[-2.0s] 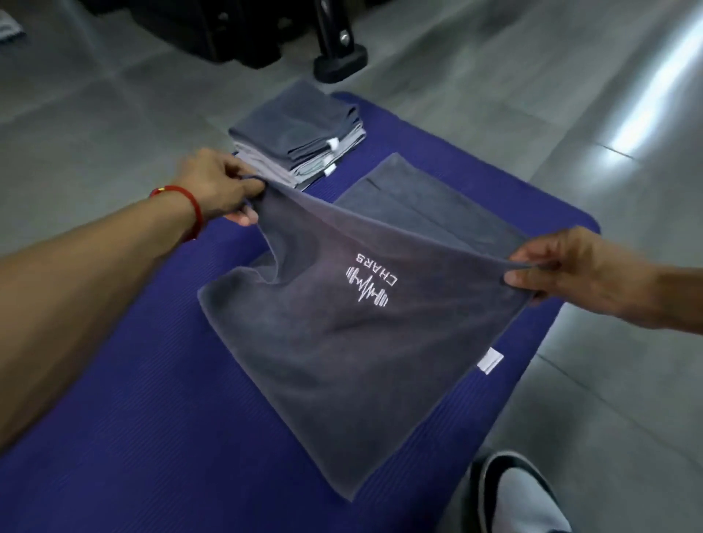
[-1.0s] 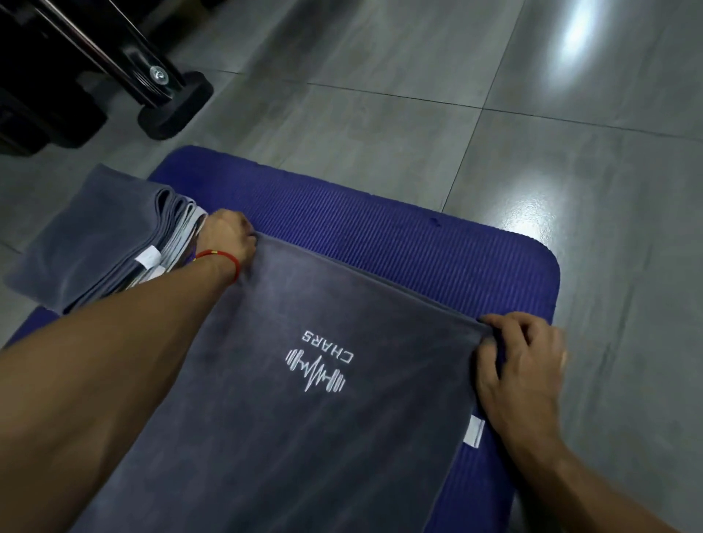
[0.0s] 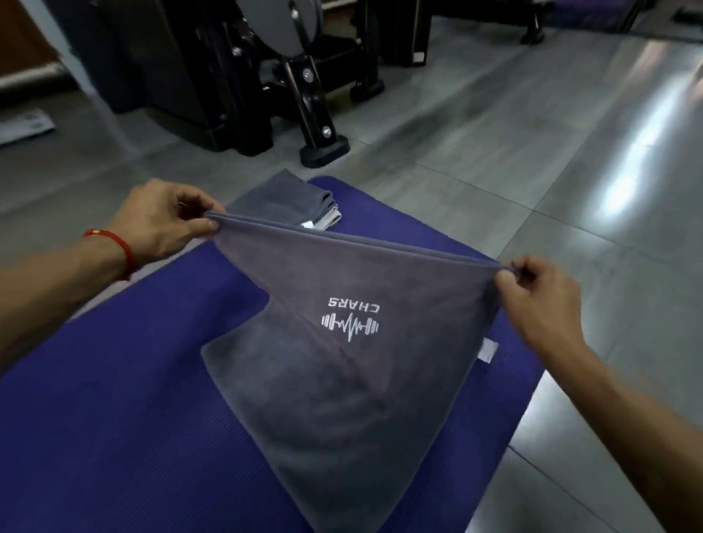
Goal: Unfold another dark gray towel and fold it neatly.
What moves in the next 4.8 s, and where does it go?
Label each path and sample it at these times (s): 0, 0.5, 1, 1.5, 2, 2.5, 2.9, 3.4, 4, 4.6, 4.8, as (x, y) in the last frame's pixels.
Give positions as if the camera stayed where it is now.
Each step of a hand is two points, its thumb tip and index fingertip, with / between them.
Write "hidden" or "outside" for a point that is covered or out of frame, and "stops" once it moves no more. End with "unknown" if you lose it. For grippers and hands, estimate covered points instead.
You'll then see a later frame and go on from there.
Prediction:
dark gray towel with logo: (351, 357) outside outside outside (150, 490) (177, 529) (208, 499) (208, 501) (198, 505) (178, 514) (170, 520)
left hand: (213, 227)/(222, 219) outside outside outside outside outside outside outside (105, 518)/(86, 486) outside outside
right hand: (506, 274)/(499, 278) (214, 6)/(206, 19) (9, 74)/(6, 93) (68, 112)/(53, 119) (333, 449)/(330, 455) (295, 402)/(280, 411) (200, 330)/(225, 327) (203, 320)/(216, 309) (211, 391)/(211, 352) outside outside

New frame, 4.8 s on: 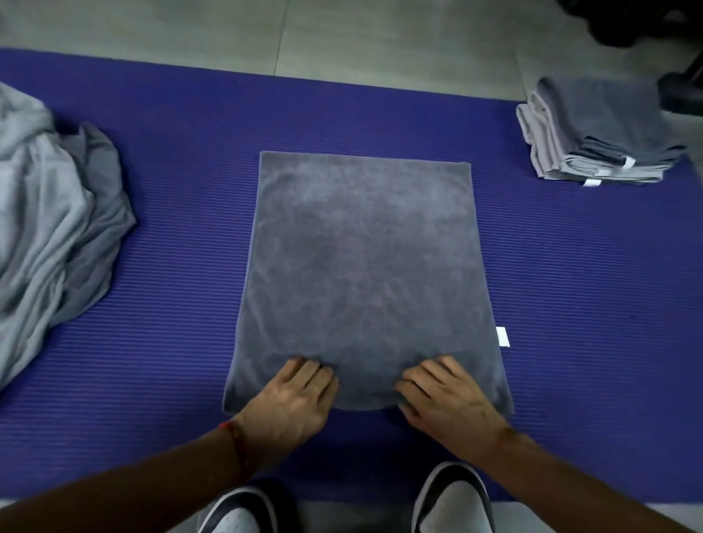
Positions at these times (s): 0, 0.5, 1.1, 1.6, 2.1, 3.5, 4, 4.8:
dark gray towel with logo: (365, 280) (366, 280) (365, 278) (365, 279) (363, 282) (367, 254) (364, 300) (362, 319)
left hand: (319, 395)/(330, 380) (300, 375)/(312, 363) (314, 412)/(312, 410) (295, 415)/(302, 405) (259, 428)/(271, 427) (235, 296)/(232, 300) (227, 335)/(229, 344) (243, 349)/(240, 365)
right hand: (405, 394)/(404, 389) (426, 369)/(413, 350) (417, 388)/(417, 391) (438, 413)/(425, 405) (484, 414)/(478, 409) (518, 315)/(515, 312) (517, 348)/(515, 356) (503, 381)/(500, 391)

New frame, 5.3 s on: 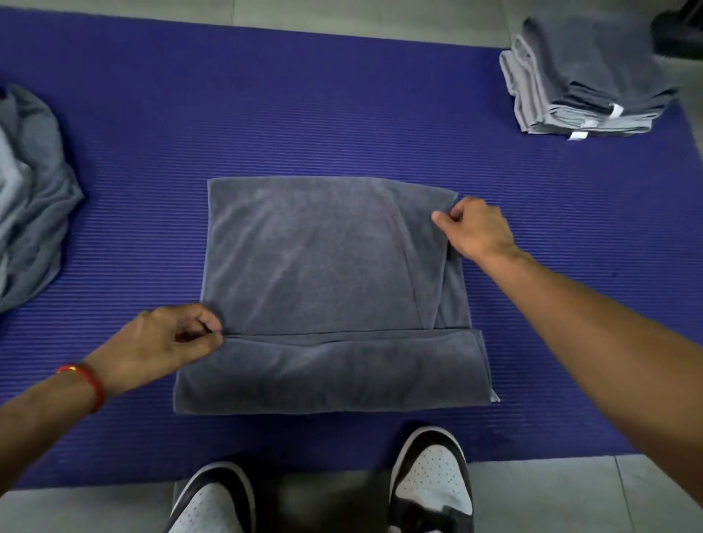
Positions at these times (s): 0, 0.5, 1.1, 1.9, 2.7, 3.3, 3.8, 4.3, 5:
dark gray towel with logo: (335, 297) (339, 295) (332, 294) (338, 241) (332, 237) (298, 262) (257, 239) stops
left hand: (222, 345)/(221, 337) (222, 363)/(218, 351) (192, 347)/(193, 346) (214, 185)/(207, 187) (328, 314)/(345, 277) (322, 156)/(336, 178) (212, 205)/(212, 203) (215, 220)/(209, 180) (238, 203)/(233, 186)
right hand: (433, 214)/(448, 227) (448, 192)/(467, 186) (469, 349)/(476, 340) (451, 180)/(458, 190) (436, 230)/(458, 228) (309, 190)/(315, 189) (309, 295)/(299, 266) (301, 243)/(299, 199) (314, 274)/(329, 276)

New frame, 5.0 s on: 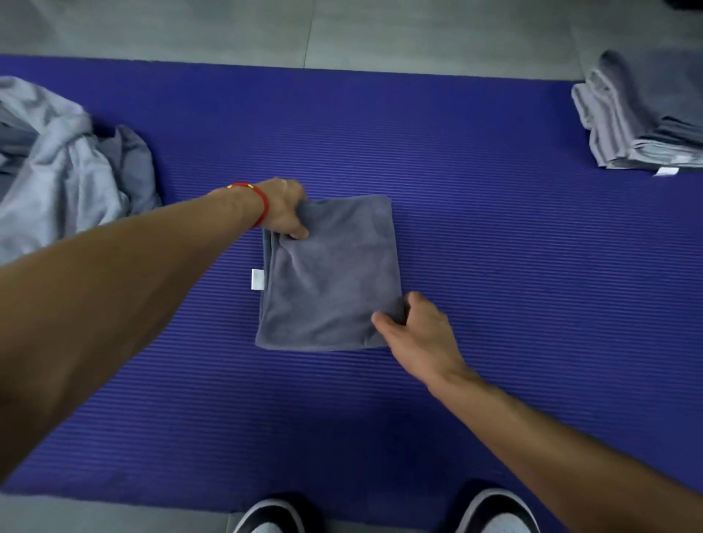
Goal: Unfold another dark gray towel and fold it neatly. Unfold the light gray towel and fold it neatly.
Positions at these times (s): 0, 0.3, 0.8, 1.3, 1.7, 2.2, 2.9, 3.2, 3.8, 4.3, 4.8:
dark gray towel with logo: (330, 275) (419, 276) (444, 300) (583, 334) hidden hidden outside outside (636, 16) stops
left hand: (305, 234)/(299, 217) (351, 257)/(347, 264) (359, 305)/(343, 271) (382, 267)/(379, 263) (554, 165)/(508, 143) outside (696, 96)/(658, 70) (694, 101)/(661, 66) (397, 270)/(391, 203) (339, 344)/(355, 248) (341, 344)/(357, 250)
right hand: (377, 310)/(391, 312) (497, 214)/(517, 215) (470, 331)/(469, 327) (465, 295)/(477, 302) outside outside outside outside (527, 147)/(515, 111) (392, 332)/(387, 246) (396, 333)/(386, 245)

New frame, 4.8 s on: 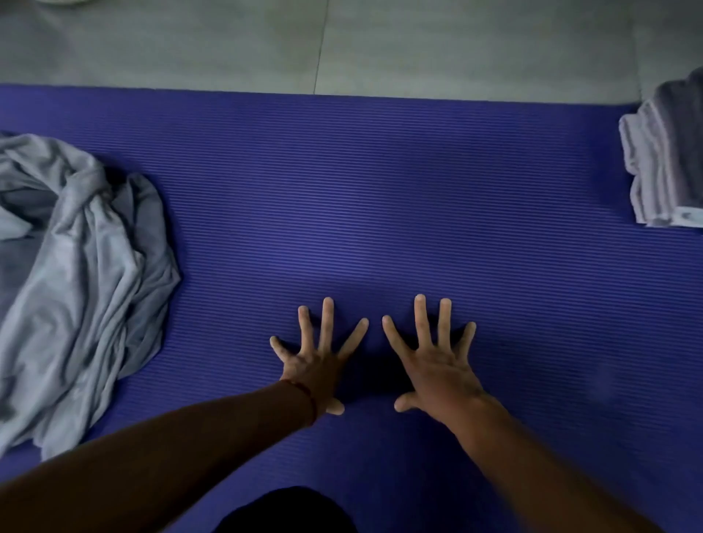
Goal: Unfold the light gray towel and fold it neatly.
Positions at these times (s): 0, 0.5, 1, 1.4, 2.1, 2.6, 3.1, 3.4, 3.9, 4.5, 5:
light gray towel: (71, 280) (71, 280) (67, 288) (141, 321) (272, 317) (241, 344) (388, 348) (419, 362) (366, 374) (424, 381) (476, 405)
second dark gray towel: (148, 264) (148, 264) (148, 264) (93, 321) (153, 469) (153, 469) (154, 308) (198, 280) (135, 236) (143, 226) (143, 226)
left hand: (344, 406)/(362, 317) (320, 401)/(319, 353) (50, 362)/(16, 326) (188, 391)/(176, 367) (179, 330)/(147, 316) (169, 342)/(165, 336) (225, 424)/(231, 409) (326, 394)/(331, 337) (74, 270)/(53, 228) (393, 404)/(398, 376) (431, 454)/(453, 406)
right hand: (397, 401)/(391, 312) (324, 373)/(325, 328) (257, 438)/(245, 412) (218, 377)/(210, 352) (385, 374)/(368, 380) (306, 386)/(287, 381) (468, 336)/(442, 303) (518, 378)/(516, 345) (426, 369)/(434, 321) (476, 363)/(478, 353) outside

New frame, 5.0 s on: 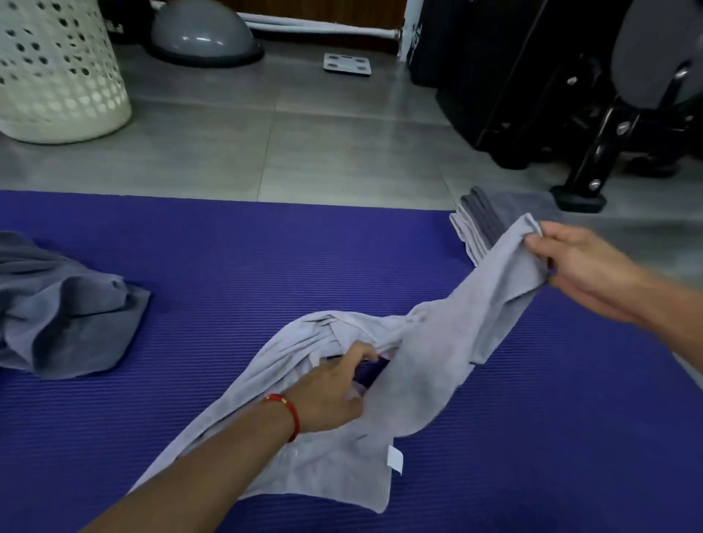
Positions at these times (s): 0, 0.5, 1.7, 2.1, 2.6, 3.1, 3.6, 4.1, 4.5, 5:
light gray towel: (401, 374) (391, 347) (387, 316) (488, 343) (544, 397) (477, 377) (395, 376) (407, 387) (363, 371) (311, 414)
left hand: (373, 406)/(382, 361) (403, 451)/(407, 416) (288, 167)/(302, 163) (487, 175)/(483, 180) (557, 320)/(569, 307) (321, 412)/(312, 362) (235, 270)/(253, 241) (297, 481)/(266, 488) (225, 457)/(214, 478) (121, 517)/(116, 518)
right hand: (526, 242)/(502, 244) (535, 267)/(530, 278) (574, 298)/(553, 304) (689, 408)/(678, 410) (691, 489)/outside (495, 418)/(480, 395) (391, 350)/(370, 334) (381, 346)/(366, 345) (298, 303)/(286, 302) (229, 299)/(222, 293)

